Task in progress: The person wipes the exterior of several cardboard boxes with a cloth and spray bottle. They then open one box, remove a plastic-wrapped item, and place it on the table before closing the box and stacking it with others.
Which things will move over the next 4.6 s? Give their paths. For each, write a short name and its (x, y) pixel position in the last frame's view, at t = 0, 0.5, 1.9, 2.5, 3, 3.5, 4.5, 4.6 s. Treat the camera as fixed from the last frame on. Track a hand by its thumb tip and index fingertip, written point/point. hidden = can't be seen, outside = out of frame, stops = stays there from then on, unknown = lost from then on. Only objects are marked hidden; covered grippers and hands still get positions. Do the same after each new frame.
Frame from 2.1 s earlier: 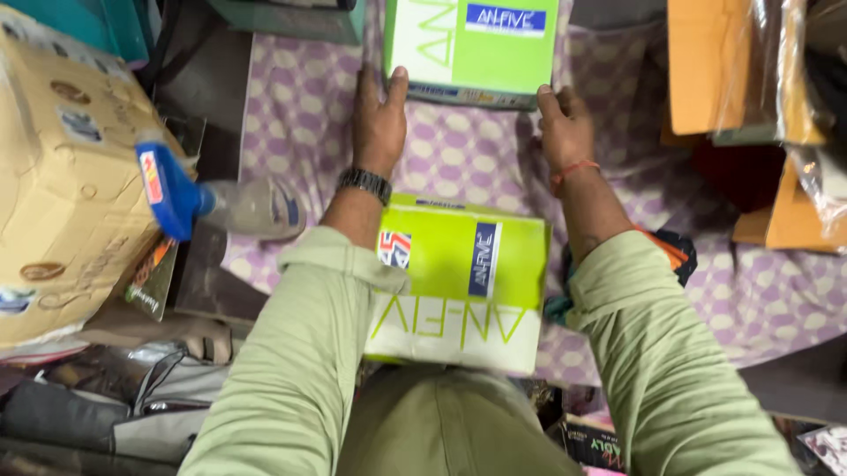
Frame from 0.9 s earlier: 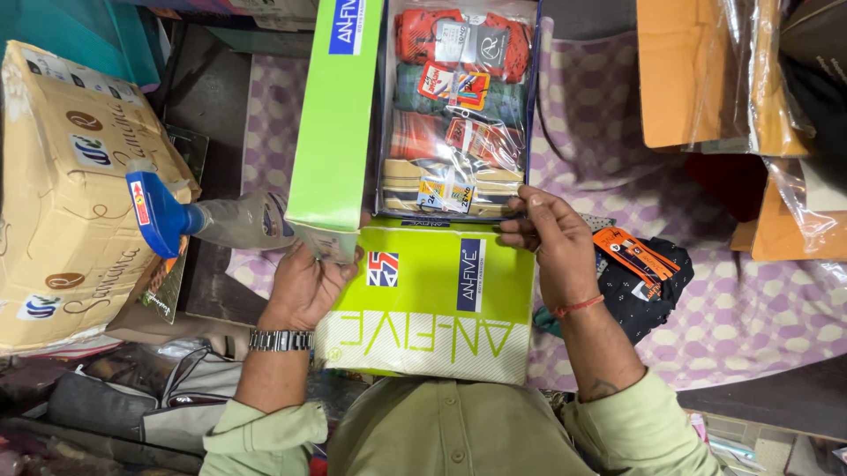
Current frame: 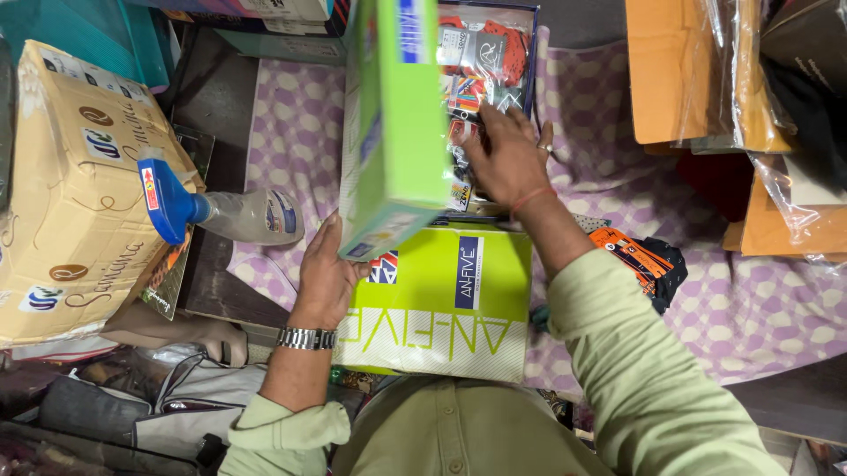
light green AN-FIVE box: (417, 119) (478, 136) (454, 119) (451, 122) (446, 117) (443, 233) stops
lime yellow-green AN-FIVE box: (434, 304) (434, 304) (434, 304) (434, 304) (434, 304) (411, 305) (445, 221) (445, 230)
left hand: (336, 221)/(355, 208) (405, 222)/(385, 189) (383, 155)/(385, 150) (390, 153)/(374, 121) (428, 184)/(389, 132) (352, 350)/(329, 355) (363, 180)/(342, 178) (354, 184)/(337, 174)
right hand: (462, 145)/(484, 103) (553, 216)/(560, 191) (508, 172)/(534, 142) (524, 156)/(529, 145) (473, 165)/(510, 107) (468, 265)/(490, 228) (538, 182)/(527, 175) (548, 179)/(533, 175)

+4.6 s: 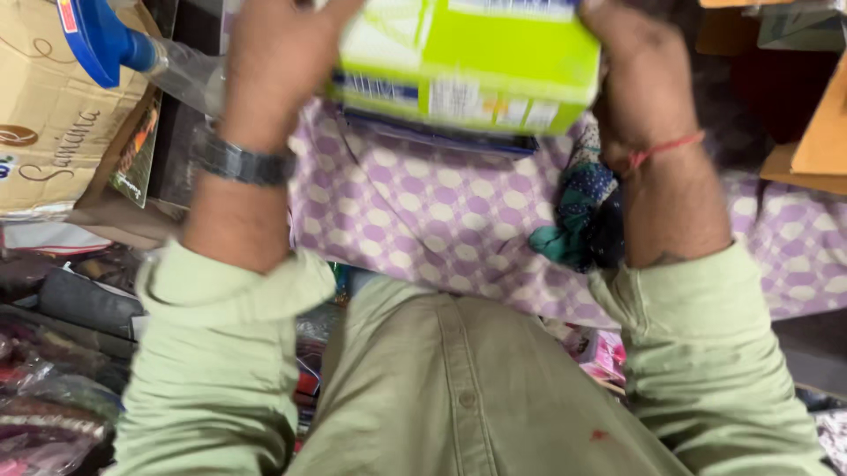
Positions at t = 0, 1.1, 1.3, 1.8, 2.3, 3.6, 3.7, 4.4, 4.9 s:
lime yellow-green AN-FIVE box: (461, 59) outside outside outside stops
light green AN-FIVE box: hidden hidden hidden hidden hidden (658, 253) (614, 231) (511, 196) (507, 209)
lime yellow-green AN-FIVE box: hidden hidden hidden outside outside outside outside outside (779, 406)
teal patterned cloth: (574, 205) (574, 205) (574, 205) (574, 205) (574, 205) (574, 205) (574, 205) (574, 205) (662, 233)
black dotted garment with orange tag: (609, 231) (609, 231) (609, 231) (609, 231) (609, 231) (609, 231) (609, 231) (609, 231) (777, 218)
left hand: (352, 4)/(333, 4) (351, 59)/(353, 29) (361, 22)/outside (784, 248)/(797, 144) outside (518, 238)/(535, 142) (490, 227)/(505, 133) (488, 140)/(493, 88) (523, 151)/(481, 104)
right hand: (597, 10)/(576, 15) (552, 84)/(563, 54) (554, 40)/(575, 11) outside outside (828, 369)/outside (811, 345)/outside (813, 284)/outside (662, 248)/(699, 195)

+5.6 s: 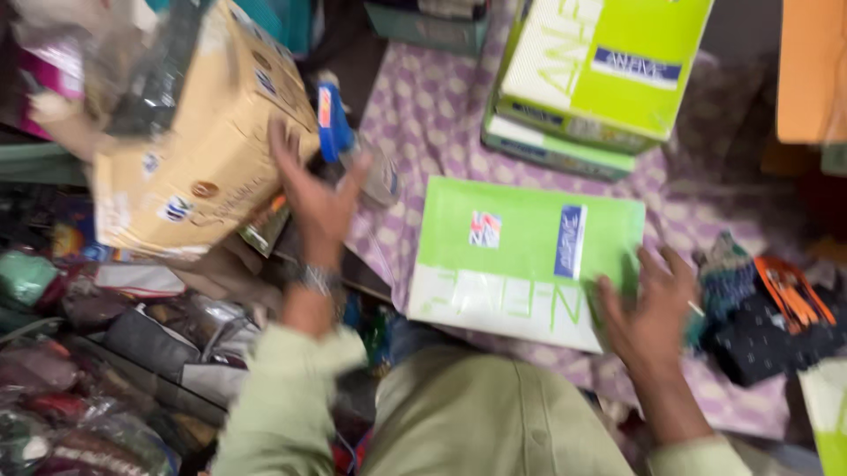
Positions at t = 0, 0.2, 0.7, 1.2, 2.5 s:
light green AN-FIVE box: (525, 262) (512, 236) stops
clear spray bottle with blue trigger: (353, 148) (335, 135) (315, 281) (458, 338) (374, 125)
teal patterned cloth: (717, 280) (717, 280) (717, 280) (700, 242) (462, 216)
left hand: (367, 156)/(280, 120) (358, 120)/(341, 87) (368, 291)/(342, 293) (484, 372)/(442, 341) (380, 91)/(346, 78)
right hand: (602, 280)/(641, 249) (563, 245)/(600, 206) (572, 242)/(614, 204) (693, 243)/(711, 235) (542, 228)/(567, 199)

